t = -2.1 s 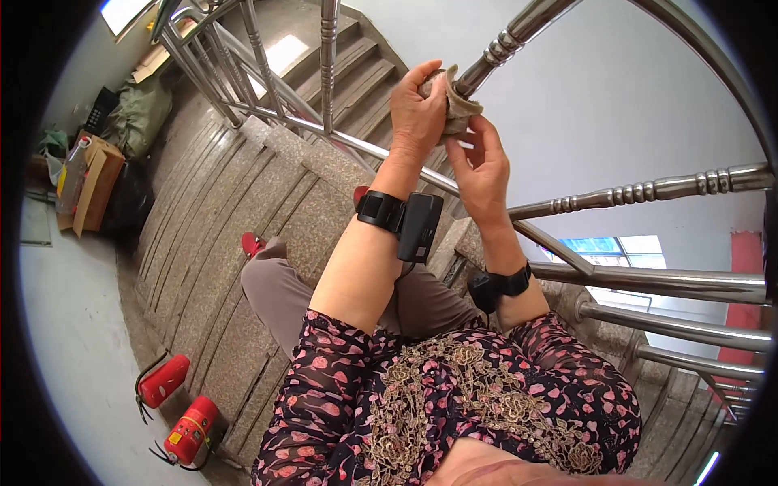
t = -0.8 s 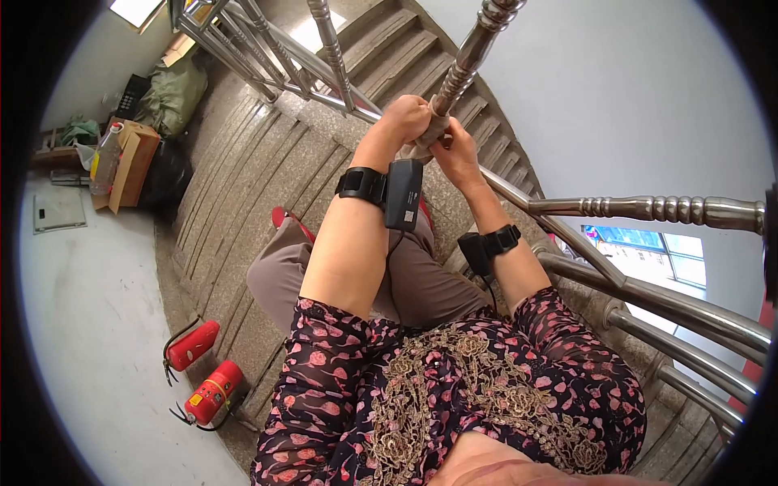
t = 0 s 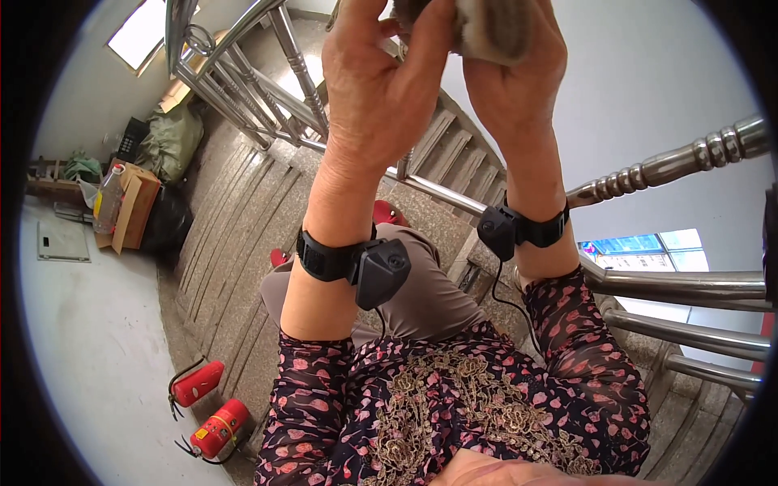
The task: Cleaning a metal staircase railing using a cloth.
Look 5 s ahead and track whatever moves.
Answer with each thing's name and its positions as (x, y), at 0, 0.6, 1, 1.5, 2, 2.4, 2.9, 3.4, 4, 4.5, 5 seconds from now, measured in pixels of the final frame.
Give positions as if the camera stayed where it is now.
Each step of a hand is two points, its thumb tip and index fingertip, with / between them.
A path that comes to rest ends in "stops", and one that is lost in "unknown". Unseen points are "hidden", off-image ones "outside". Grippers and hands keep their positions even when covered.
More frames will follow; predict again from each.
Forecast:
gray-beige cleaning cloth: (474, 27) (593, 183) (692, 194) (529, 232) (510, 237) (522, 229) (663, 170) (681, 165) (709, 343) (665, 304) (645, 299)
left hand: outside (564, 193)/(581, 85) (694, 187)/(710, 97) (529, 232)/(530, 201) (500, 237)/(513, 214) (516, 227)/(522, 201) (547, 214)/(549, 209) (566, 217)/(564, 214) (570, 212)/(573, 205) (575, 210)/(567, 182) (595, 303)/(625, 304)
right hand: outside (579, 190)/(604, 159) (699, 165)/(718, 145) (528, 222)/(537, 202) (518, 230)/(521, 215) (524, 222)/(535, 208) (722, 178)/(726, 142) (707, 197)/(720, 173) (732, 330)/(737, 306) (685, 307)/(684, 281) (663, 302)/(680, 282)

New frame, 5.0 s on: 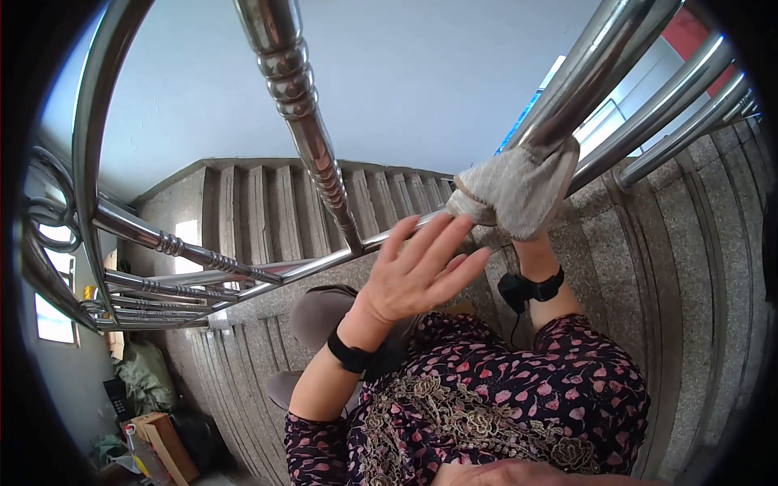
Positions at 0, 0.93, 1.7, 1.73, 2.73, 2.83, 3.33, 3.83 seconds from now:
gray-beige cleaning cloth: (517, 188) (525, 163) (425, 21) outside outside outside (152, 231) (146, 244)
left hand: (455, 255)/(471, 236) (493, 183)/(486, 153) (396, 138)/(308, 39) (373, 108)/(260, 9) unknown
right hand: (535, 172)/(539, 136) (520, 143)/(545, 118) unknown

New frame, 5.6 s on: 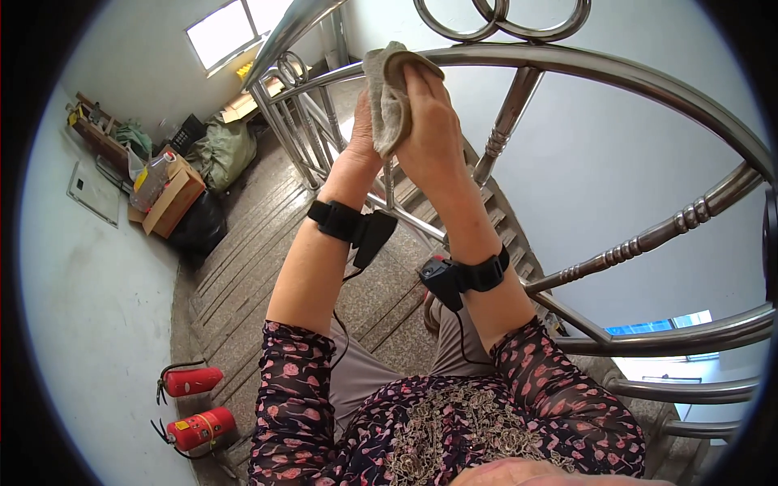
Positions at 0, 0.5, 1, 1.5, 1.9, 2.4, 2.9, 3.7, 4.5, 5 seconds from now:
gray-beige cleaning cloth: (391, 95) (415, 100) (400, 91) (381, 111) (361, 73) (408, 50) (452, 96) (392, 92) (432, 67) (432, 71)
left hand: (395, 80)/(410, 67) (402, 76)/(412, 65) (408, 87)/(401, 54) (367, 88)/(381, 77) (345, 56)/(362, 35) (439, 31)/(424, 10) (453, 113)/(433, 71) (400, 83)/(394, 66) (429, 56)/(423, 25) (452, 76)/(431, 44)
right hand: (401, 103)/(416, 62) (425, 115)/(459, 78) (407, 109)/(409, 84) (389, 128)/(398, 87) (398, 120)/(410, 85) (417, 116)/(432, 91) (388, 154)/(390, 131) (406, 119)/(416, 104) (428, 111)/(440, 83) (467, 112)/(457, 91)

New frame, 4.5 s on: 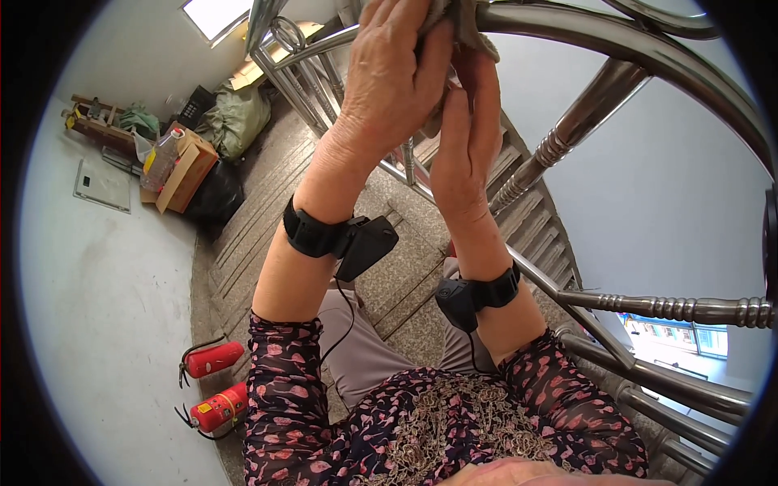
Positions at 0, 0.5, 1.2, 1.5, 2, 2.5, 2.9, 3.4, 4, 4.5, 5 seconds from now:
gray-beige cleaning cloth: (459, 30) (459, 35) (422, 36) (402, 67) (400, 72) (409, 149) (394, 132) (489, 141) (567, 99) (575, 116) (537, 157)
left hand: (456, 16)/outside (489, 44)/outside (445, 64)/(401, 19) (413, 88)/(395, 68) (414, 75)/(402, 66) (416, 149)/(413, 142) (409, 148)/(398, 147) (464, 180)/(461, 124) (518, 82)/(533, 55) (551, 145)/(545, 95) (529, 177)/(523, 138)
right hand: (454, 93)/(470, 51) (510, 96)/(493, 62) (466, 93)/(471, 62) (445, 89)/(441, 69) (438, 90)/(435, 74) (445, 92)/(445, 74) (417, 105)/(425, 86) (523, 121)/(533, 105) (577, 108)/(624, 75) (579, 110)/(605, 89) (535, 155)/(552, 138)

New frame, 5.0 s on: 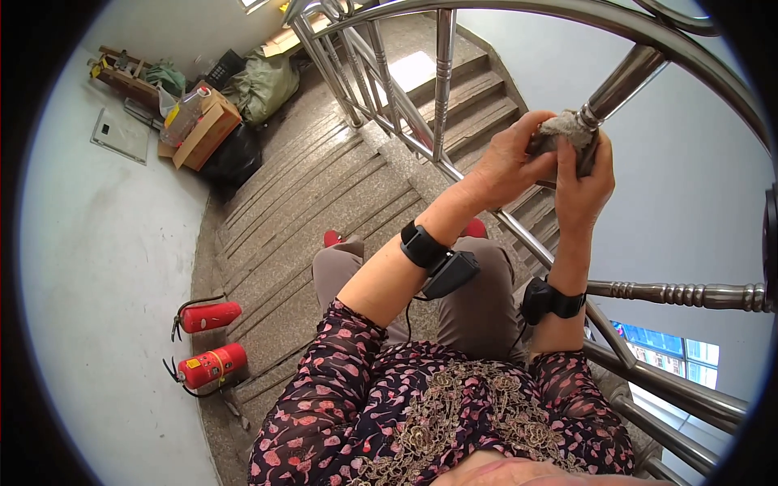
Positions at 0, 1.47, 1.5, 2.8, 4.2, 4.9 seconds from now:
gray-beige cleaning cloth: (564, 140) (546, 204) (559, 207) (531, 260) (520, 251) (570, 191)
left hand: (555, 158)/(553, 122) (540, 187)/(547, 192) (552, 189)/(559, 193) (525, 235)/(524, 233) (520, 226)/(518, 227) (565, 214)/(571, 201)
right hand: (563, 136)/(579, 124) (566, 190)/(567, 179) (577, 191)/(579, 180) (529, 238)/(538, 227) (506, 234)/(517, 218) (575, 206)/(578, 191)

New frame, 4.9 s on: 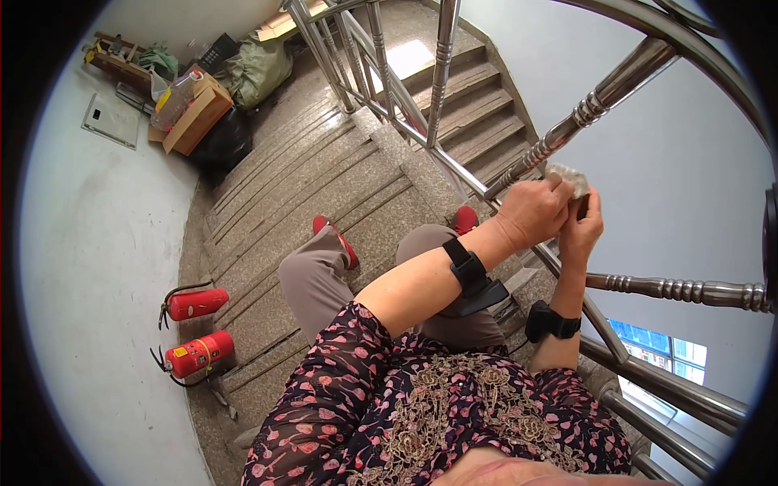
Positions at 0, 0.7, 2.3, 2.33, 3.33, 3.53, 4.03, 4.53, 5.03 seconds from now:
gray-beige cleaning cloth: (566, 182) (558, 145) hidden hidden (584, 110) (571, 127) (552, 153) (587, 150) (572, 119)
left hand: (561, 205)/(567, 192) (549, 162)/(551, 144) (597, 261)/(594, 255) (600, 264)/(596, 259) (542, 102)/(550, 95) (535, 108)/(538, 100) (536, 125)/(532, 122) (561, 149)/(543, 112) (563, 156)/(554, 113)
right hand: (571, 197)/(575, 183) (562, 156)/(566, 137) (495, 229)/(492, 220) (500, 233)/(496, 224) (586, 114)/(596, 99) (566, 124)/(586, 107) (554, 156)/(560, 142) (614, 153)/(625, 133) (603, 103)/(613, 92)

